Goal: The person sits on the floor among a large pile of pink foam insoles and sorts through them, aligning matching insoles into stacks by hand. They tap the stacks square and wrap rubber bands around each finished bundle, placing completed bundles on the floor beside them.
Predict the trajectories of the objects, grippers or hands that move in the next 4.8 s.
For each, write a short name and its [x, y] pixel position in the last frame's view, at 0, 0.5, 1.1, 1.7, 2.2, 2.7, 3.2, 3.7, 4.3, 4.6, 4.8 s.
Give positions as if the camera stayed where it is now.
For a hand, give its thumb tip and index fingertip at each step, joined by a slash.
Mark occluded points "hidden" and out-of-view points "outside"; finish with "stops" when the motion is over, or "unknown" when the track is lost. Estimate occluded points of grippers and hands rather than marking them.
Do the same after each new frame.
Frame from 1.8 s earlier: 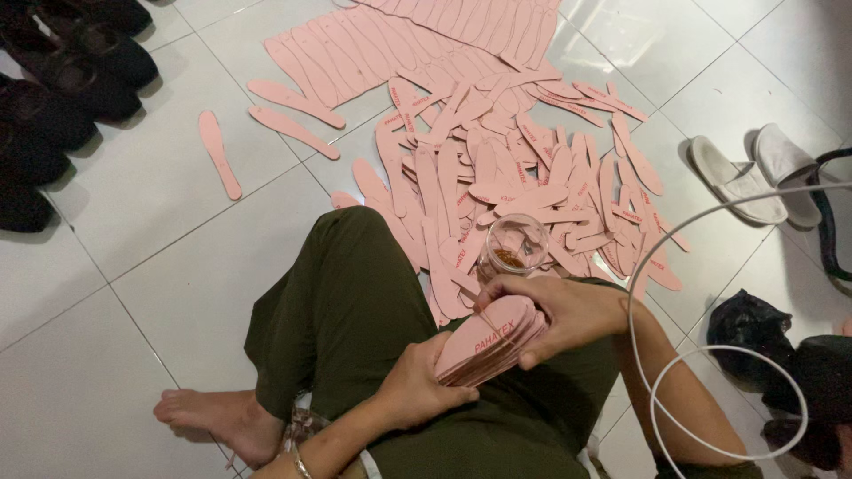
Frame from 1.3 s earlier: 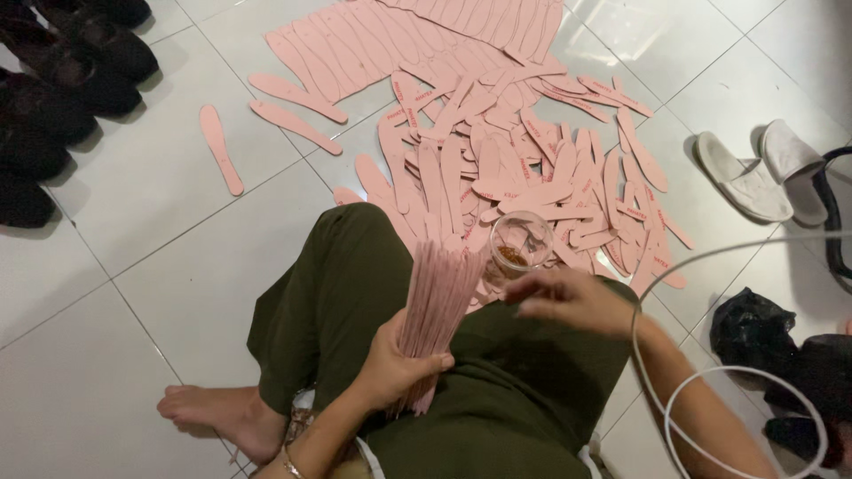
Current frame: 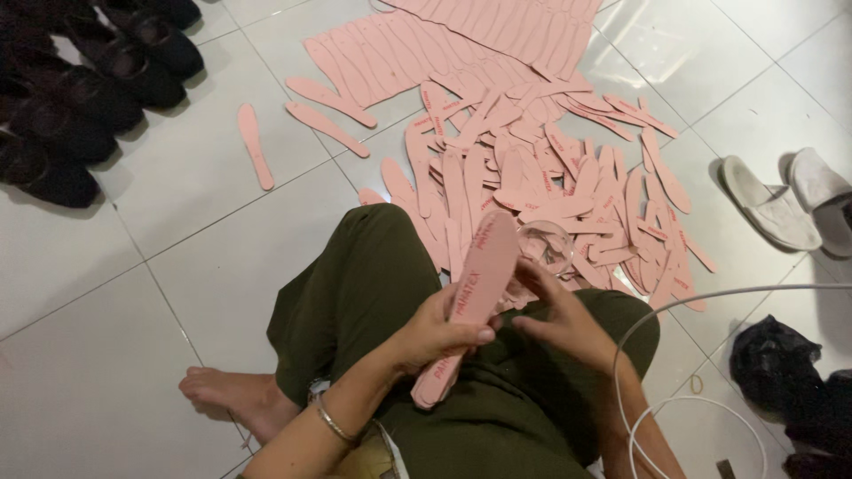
stack of pink insoles: [470, 303] [502, 317] [433, 274] [471, 289] [492, 303] [451, 289] [427, 291] [412, 291] [467, 310] [467, 300] [458, 277]
rubber band: hidden hidden hidden hidden hidden [464, 332] [473, 307] [507, 326] hidden hidden hidden
left hand: [487, 337]/[493, 303] [514, 352]/[512, 316] [435, 273]/[456, 269] [485, 333]/[476, 276] [469, 349]/[461, 285] [462, 323]/[432, 294] [448, 309]/[444, 284] [449, 346]/[448, 306] [483, 365]/[475, 306] [475, 328]/[469, 291] [473, 306]/[448, 277]
right hand: [514, 326]/[517, 259] [485, 318]/[476, 272] [504, 296]/[506, 318] [515, 298]/[530, 242] [535, 302]/[517, 252] [463, 367]/[480, 277] [520, 317]/[522, 349] [537, 314]/[526, 279] [531, 313]/[522, 274] [484, 340]/[496, 278] [464, 359]/[491, 282]

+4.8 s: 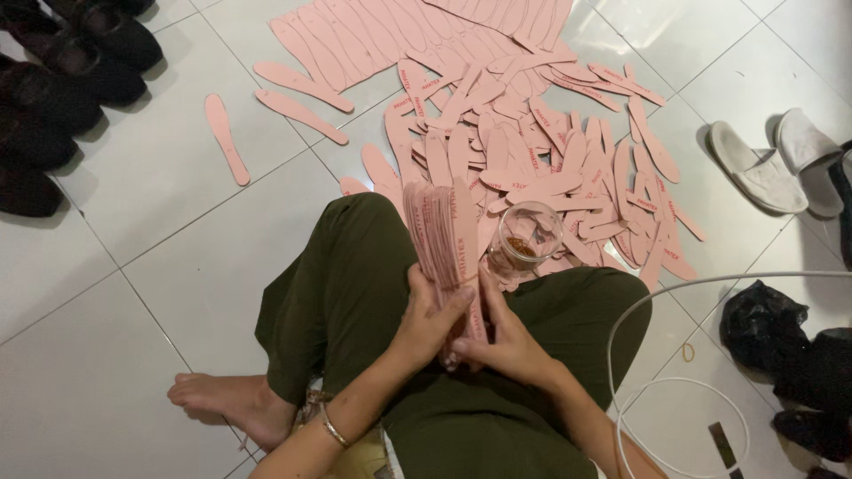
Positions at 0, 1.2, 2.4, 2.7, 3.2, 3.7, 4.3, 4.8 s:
stack of pink insoles: [449, 263] [461, 312] [492, 315] [502, 309] [506, 305] [488, 319] [484, 281] [491, 297]
rubber band: hidden [463, 326] [541, 299] [553, 292] [523, 258] hidden hidden hidden
left hand: [465, 293]/[438, 264] [489, 332]/[476, 291] [496, 353]/[476, 311] [505, 348]/[485, 305] [506, 344]/[485, 302] [511, 356]/[528, 335] [506, 318]/[435, 233] [504, 328]/[469, 249]
right hand: [459, 346]/[482, 266] [491, 319]/[498, 308] [543, 349]/[492, 269] [536, 344]/[517, 275] [508, 329]/[513, 270] [494, 323]/[504, 284] [477, 259]/[519, 145] [483, 322]/[482, 297]

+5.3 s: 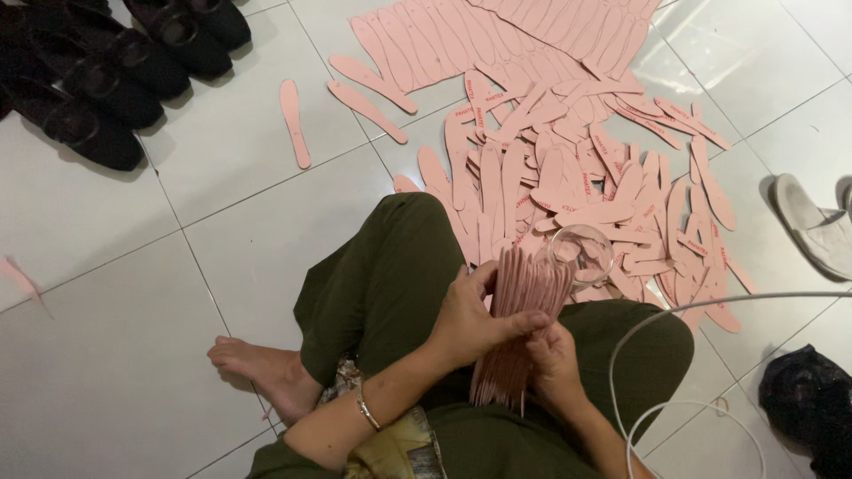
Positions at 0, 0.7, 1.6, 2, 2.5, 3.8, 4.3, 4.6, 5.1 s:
stack of pink insoles: [519, 319] [501, 317] [226, 265] [228, 255] [220, 249] [222, 258] stops
clear plastic jar: [578, 259] [578, 259] [578, 259] [578, 259] [578, 259] [573, 262] [755, 360] [739, 382] [746, 380]
pink foam insole: [294, 122] [294, 122] [294, 122] [294, 122] [294, 122] [331, 159] [513, 295] [506, 291] [490, 219]
pink foam insole: hidden hidden hidden hidden hidden hidden hidden [467, 240] [448, 201]
left hand: [542, 324]/[520, 270] [513, 346]/[508, 320] [235, 265]/[161, 276] [243, 233]/[180, 226] [248, 242]/[200, 225] [325, 199]/[318, 191] [483, 287]/[494, 291] [483, 275]/[484, 276] [481, 206]/[485, 206]
right hand: [534, 337]/[518, 329] [496, 383]/[488, 371] [610, 349]/[627, 332] [615, 347]/[629, 331] [615, 354]/[628, 337] [595, 278]/[605, 267] [780, 374]/[787, 371] [757, 394]/[768, 385] [530, 311]/[537, 268]

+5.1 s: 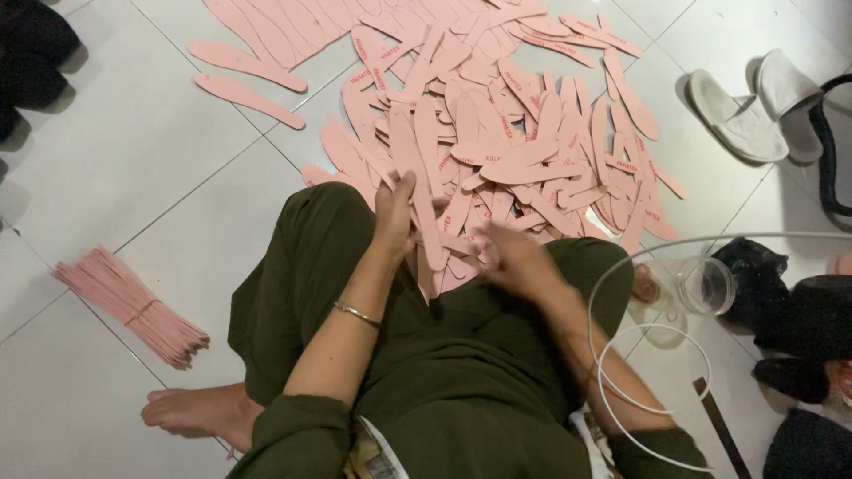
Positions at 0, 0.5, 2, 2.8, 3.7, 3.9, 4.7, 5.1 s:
pink foam insole: [415, 193] [365, 184] [338, 170] [340, 168] [348, 168] [395, 179] [465, 229] [477, 241]
pink foam insole: [373, 180] [399, 186] [376, 165] [382, 167] [401, 178] [438, 192] [509, 221] [513, 227]
left hand: [408, 177]/[413, 175] [403, 194]/[397, 171] [382, 175]/[370, 160] [388, 177]/[376, 161] [396, 172]/[385, 158] [438, 195]/[431, 180] [470, 231]/[502, 237] [471, 237]/[482, 247]
right hand: [483, 270]/[480, 227] [504, 214]/[501, 200] [526, 190]/[525, 191] [475, 250]/[472, 243] [537, 203]/[576, 178] [487, 236]/[493, 219] [517, 269]/[516, 252] [517, 278]/[518, 258]

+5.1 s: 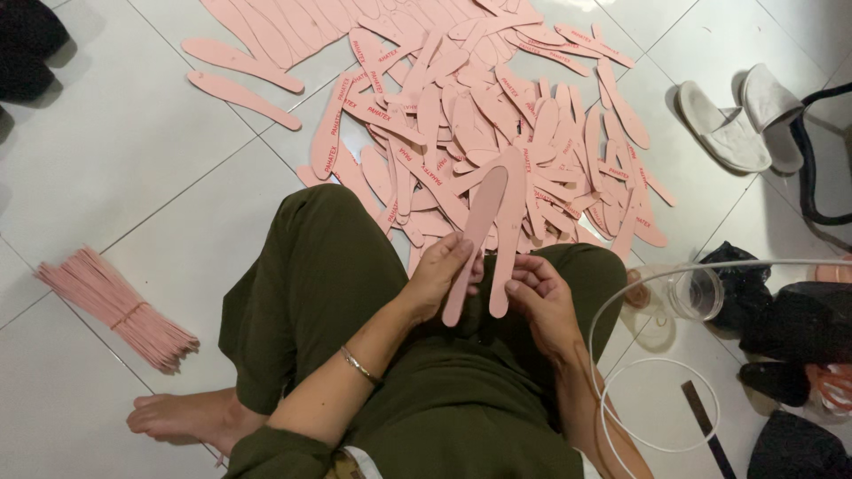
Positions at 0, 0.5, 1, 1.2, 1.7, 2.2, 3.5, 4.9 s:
pink foam insole: [474, 245] [469, 246] [475, 286] [466, 297] [500, 227] [472, 250] [456, 248] [462, 267]
pink foam insole: [509, 232] [532, 223] [493, 266] [489, 281] [526, 238] [499, 234] [494, 251] [472, 257]
left hand: [467, 241]/[477, 251] [456, 241]/[477, 234] [468, 268]/[493, 271] [476, 294]/[494, 291] [469, 266]/[483, 242] [456, 254]/[464, 252] [438, 221]/[468, 221] [450, 231]/[467, 232]
right hand: [512, 282]/[513, 262] [532, 281]/[534, 257] [554, 256]/[539, 244] [531, 265]/[518, 243] [511, 273]/[503, 261] [522, 267]/[515, 241] [497, 272]/[481, 258] [484, 277]/[477, 270]

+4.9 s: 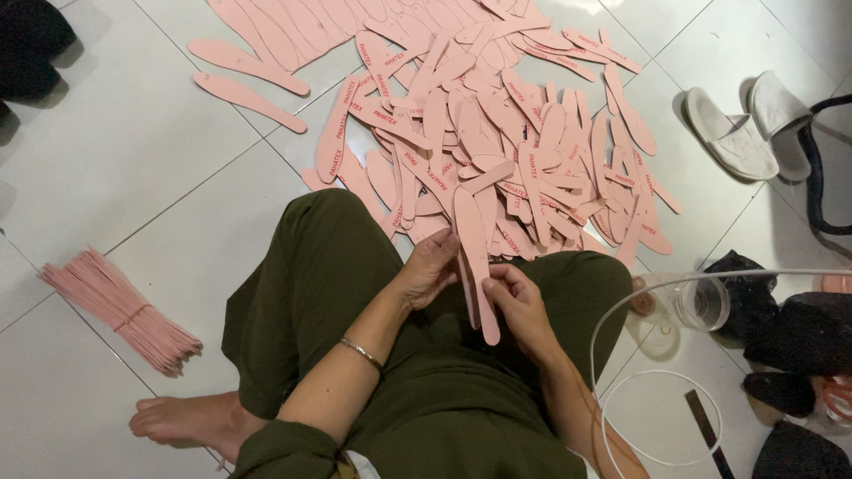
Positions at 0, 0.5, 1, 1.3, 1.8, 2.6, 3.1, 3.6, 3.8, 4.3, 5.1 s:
pink foam insole: [466, 273] [459, 230] [464, 220] [427, 164] [385, 159] [385, 163] [384, 162] [349, 154] [355, 155] [360, 154] [364, 153]
pink foam insole: [475, 262] [465, 240] [469, 231] [418, 217] [406, 214] [407, 214] [406, 212] [383, 213] [387, 214] stops
bunch of loose pink insoles: [556, 166] [556, 166] [556, 166] [556, 166] [556, 166] [550, 171] [561, 135] [465, 207] [458, 230] stops
left hand: [454, 236]/[471, 237] [452, 234]/[469, 225] [464, 231]/[473, 218] [424, 156]/[431, 151] [365, 146]/[371, 140] [366, 148]/[375, 145] [362, 145]/[372, 142] [312, 146]/[330, 135] [316, 144]/[334, 134] [327, 144]/[343, 135] [334, 141]/[347, 135]
right hand: [487, 282]/[480, 275] [464, 283]/[469, 246] [467, 273]/[469, 239] [494, 225]/[511, 190] [425, 241]/[446, 207] [528, 217]/[561, 208] [551, 198]/[559, 194] [477, 266]/[478, 243] [523, 230]/[535, 217] [525, 216]/[577, 221] [531, 208]/[542, 206]

